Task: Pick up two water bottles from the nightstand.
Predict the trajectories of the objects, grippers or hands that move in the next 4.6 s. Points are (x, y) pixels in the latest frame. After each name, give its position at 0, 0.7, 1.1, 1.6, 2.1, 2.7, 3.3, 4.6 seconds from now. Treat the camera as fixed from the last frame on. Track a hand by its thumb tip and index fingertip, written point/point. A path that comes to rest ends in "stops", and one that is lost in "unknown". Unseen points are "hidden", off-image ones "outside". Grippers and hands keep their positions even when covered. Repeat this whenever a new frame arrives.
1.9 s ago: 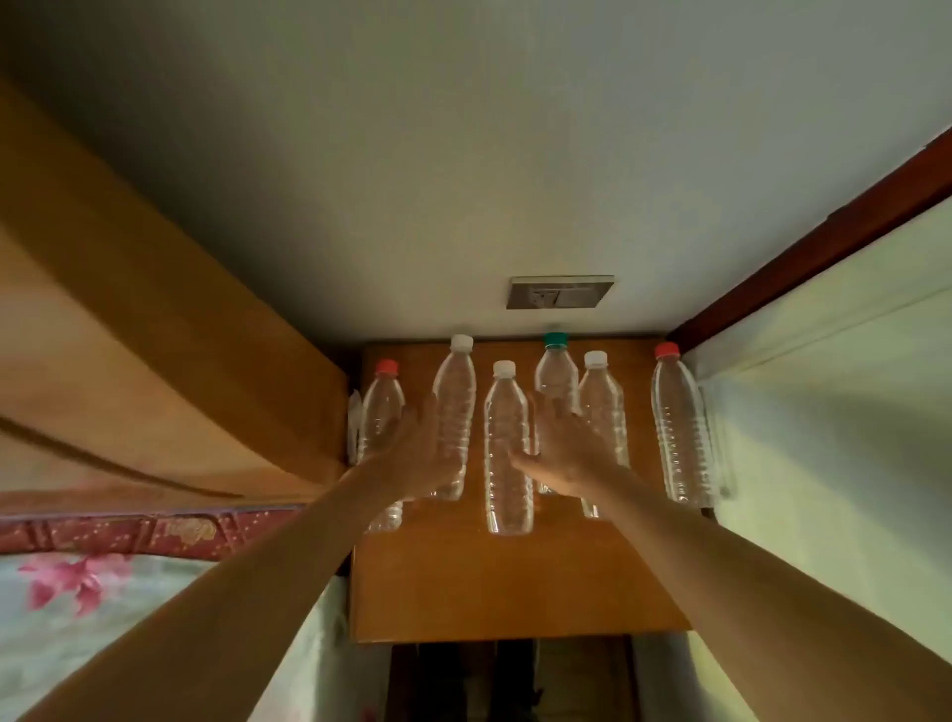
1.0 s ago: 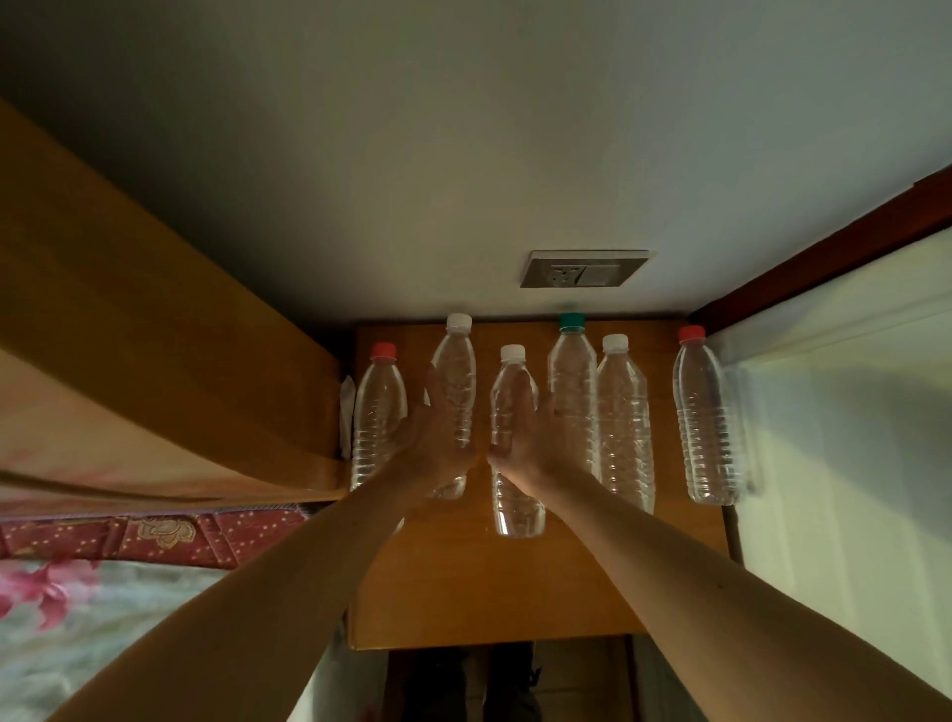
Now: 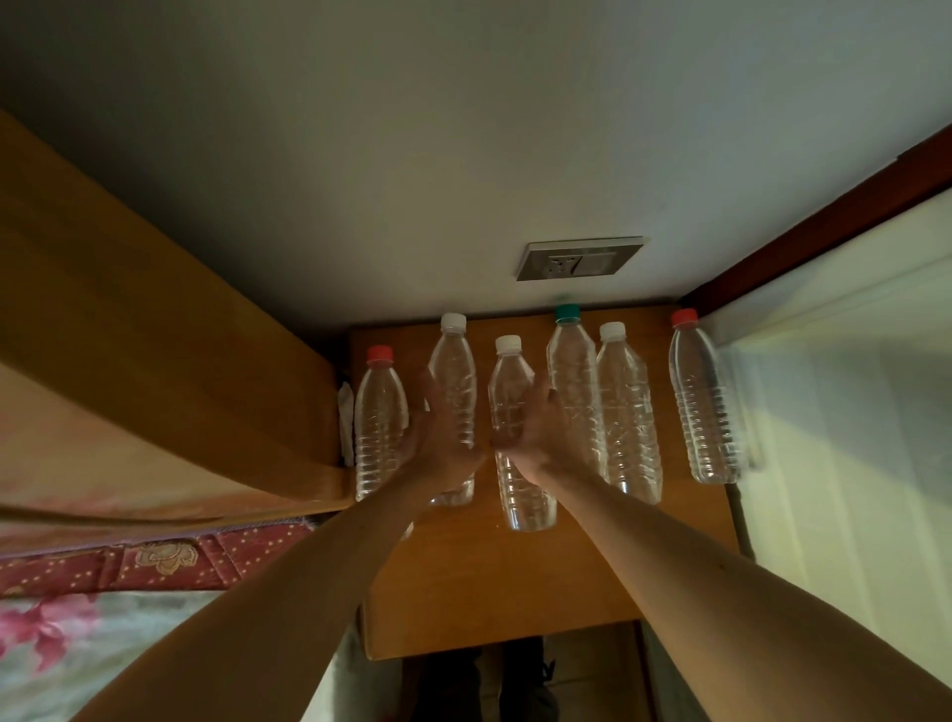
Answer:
clear round water bottle with green-logo white cap: (452, 409) (477, 396) (517, 410) hidden hidden hidden hidden hidden
clear ribbed water bottle with plain white cap: (519, 435) (584, 426) (698, 453) hidden hidden hidden hidden hidden
left hand: (491, 441)/(422, 360) (507, 440)/(439, 339) (546, 454)/(443, 306) unknown
right hand: (475, 445)/(529, 375) (535, 432)/(600, 352) (617, 438)/(713, 313) unknown

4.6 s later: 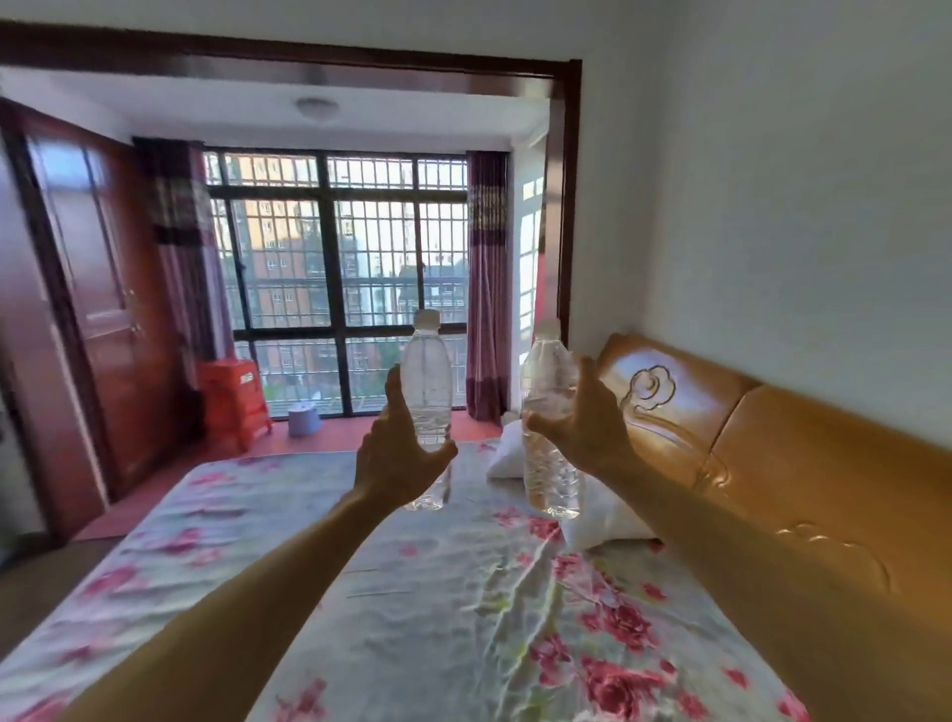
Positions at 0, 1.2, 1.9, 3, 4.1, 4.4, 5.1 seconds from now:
clear round water bottle with green-logo white cap: (427, 412) outside outside hidden hidden hidden hidden
clear ribbed water bottle with plain white cap: (550, 421) (78, 431) outside hidden hidden hidden hidden
left hand: (452, 439)/(386, 355) outside outside unknown
right hand: (508, 412)/(561, 356) (35, 435)/(73, 374) outside unknown

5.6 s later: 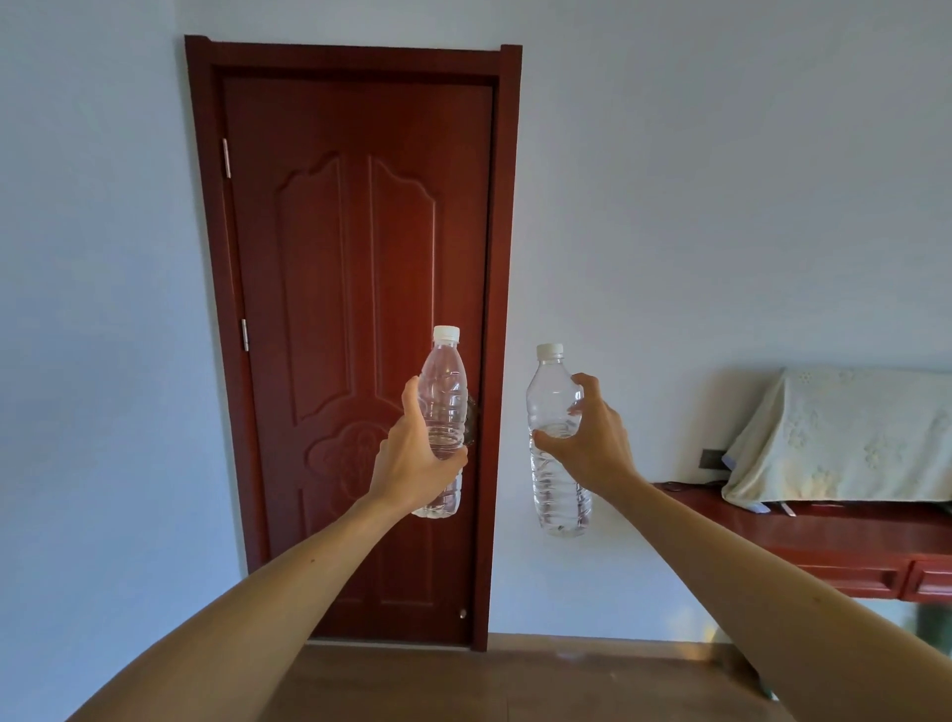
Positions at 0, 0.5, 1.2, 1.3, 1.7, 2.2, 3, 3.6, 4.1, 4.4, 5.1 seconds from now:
clear round water bottle with green-logo white cap: (442, 423) (423, 394) (417, 368) (420, 364) (406, 357) (351, 359) (238, 353) (167, 353) (123, 365) (88, 387) outside
clear ribbed water bottle with plain white cap: (556, 441) (517, 405) (493, 377) (491, 373) (472, 368) (413, 365) (301, 355) (222, 349) (168, 356) (131, 378) (16, 491)
left hand: (464, 448)/(422, 377) (441, 414)/(408, 357) (434, 383)/(403, 341) (435, 379)/(405, 338) (420, 369)/(392, 334) (364, 370)/(336, 338) (254, 360)/(217, 332) (186, 360)/(137, 332) (143, 373)/(94, 344) (110, 395)/(55, 365) (18, 528)/outside
right hand: (534, 433)/(571, 378) (498, 399)/(532, 356) (481, 374)/(501, 343) (479, 369)/(497, 341) (461, 366)/(474, 339) (403, 364)/(414, 339) (291, 354)/(299, 331) (209, 348)/(213, 322) (158, 357)/(152, 327) (121, 380)/(106, 346) (10, 499)/outside

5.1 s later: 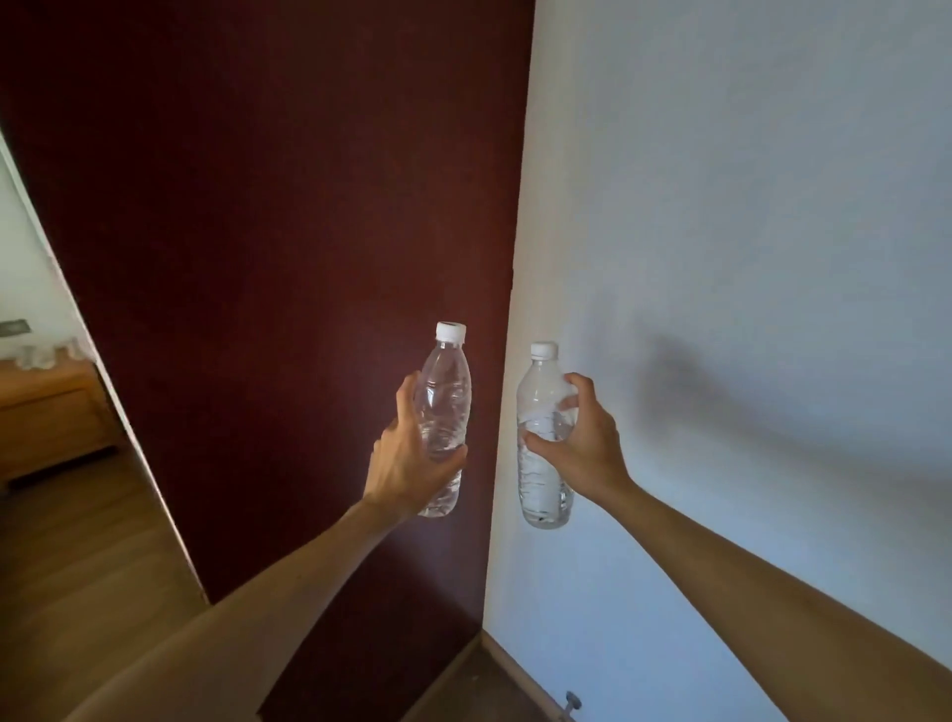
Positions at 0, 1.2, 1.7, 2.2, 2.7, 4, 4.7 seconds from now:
clear round water bottle with green-logo white cap: (443, 420) (255, 481) (298, 506) (319, 619) outside outside outside
clear ribbed water bottle with plain white cap: (544, 436) (326, 466) (377, 472) (397, 564) (383, 660) outside outside
left hand: (460, 443)/(413, 374) (289, 500)/(222, 446) (327, 520)/(257, 484) (346, 631)/(277, 609) outside/(285, 716) outside outside
right hand: (518, 433)/(559, 379) (316, 477)/(345, 418) (360, 489)/(377, 434) (377, 585)/(387, 525) (372, 686)/(376, 621) outside outside

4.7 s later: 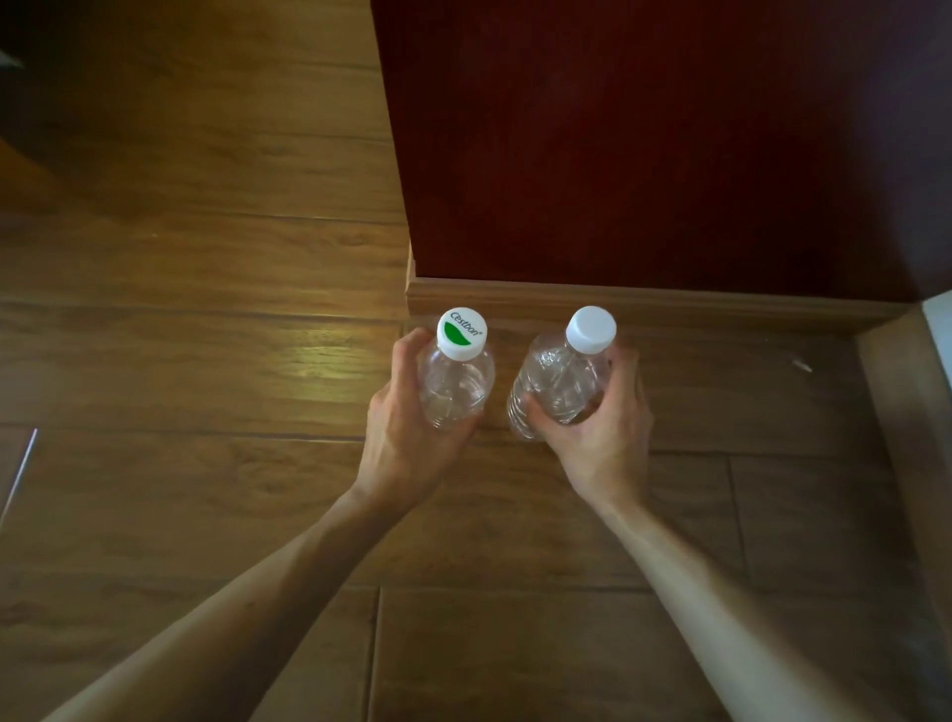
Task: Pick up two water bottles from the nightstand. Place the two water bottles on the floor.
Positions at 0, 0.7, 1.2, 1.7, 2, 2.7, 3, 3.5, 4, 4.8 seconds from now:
clear ribbed water bottle with plain white cap: (561, 378) (555, 383) (552, 385) (541, 388) (541, 388) (541, 388) (541, 388) (541, 388) hidden hidden
left hand: (485, 409)/(429, 332) (495, 413)/(448, 339) (474, 446)/(416, 366) outside/(311, 583) unknown
right hand: (522, 398)/(590, 339) (510, 400)/(590, 346) (516, 419)/(598, 347) (600, 702)/(647, 509) outside/(742, 563) unknown

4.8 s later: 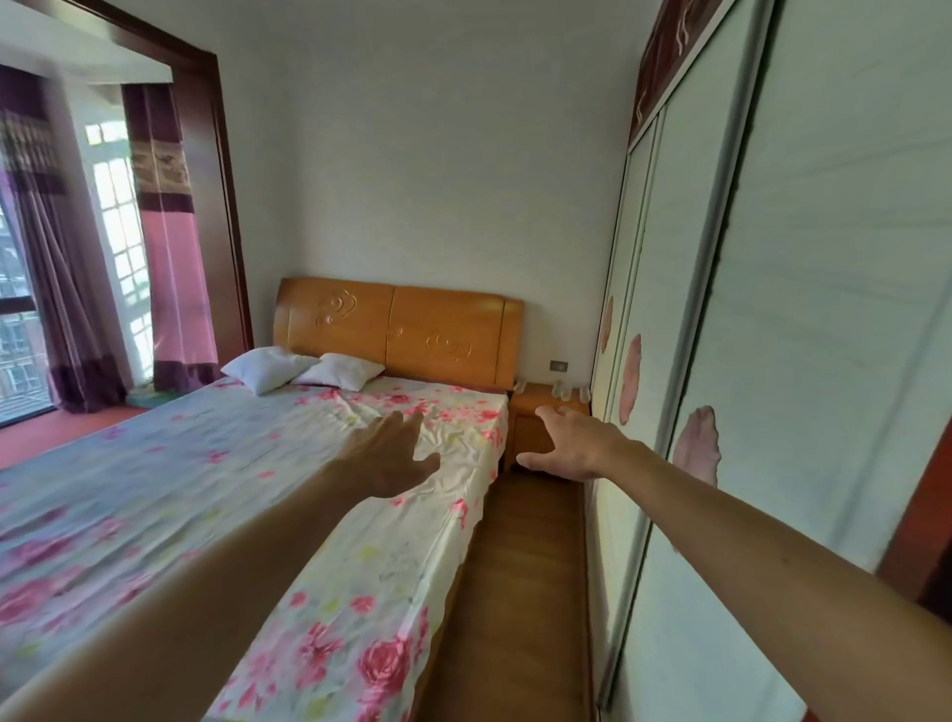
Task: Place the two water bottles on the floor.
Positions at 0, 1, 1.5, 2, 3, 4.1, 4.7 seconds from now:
left hand: (445, 450)/(426, 405) (471, 363)/(461, 342) (479, 349)/(473, 330) (498, 342)/(492, 329) (533, 324)/(526, 316) (516, 306)/(512, 300) (523, 310)/(521, 305)
right hand: (513, 457)/(536, 407) (524, 374)/(541, 345) (521, 353)/(536, 331) (534, 343)/(546, 328) (560, 326)/(568, 314) (543, 314)/(553, 308) (551, 316)/(561, 308)

